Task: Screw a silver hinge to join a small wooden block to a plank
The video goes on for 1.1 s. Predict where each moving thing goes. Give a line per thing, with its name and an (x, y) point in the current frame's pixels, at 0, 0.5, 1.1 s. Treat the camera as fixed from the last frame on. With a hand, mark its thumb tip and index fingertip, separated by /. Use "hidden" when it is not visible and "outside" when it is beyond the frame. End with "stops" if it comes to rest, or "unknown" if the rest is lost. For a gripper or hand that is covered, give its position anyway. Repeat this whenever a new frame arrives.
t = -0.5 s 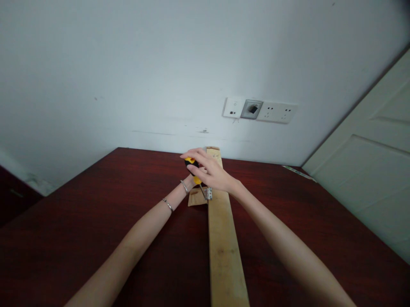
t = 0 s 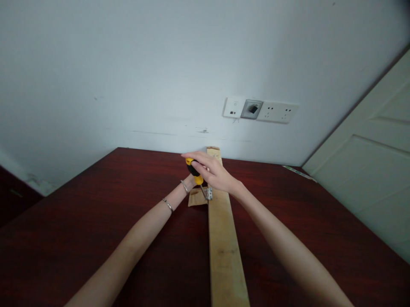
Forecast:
right hand: (191, 165)/(180, 160) (190, 169)/(180, 163) (187, 177)/(180, 164)

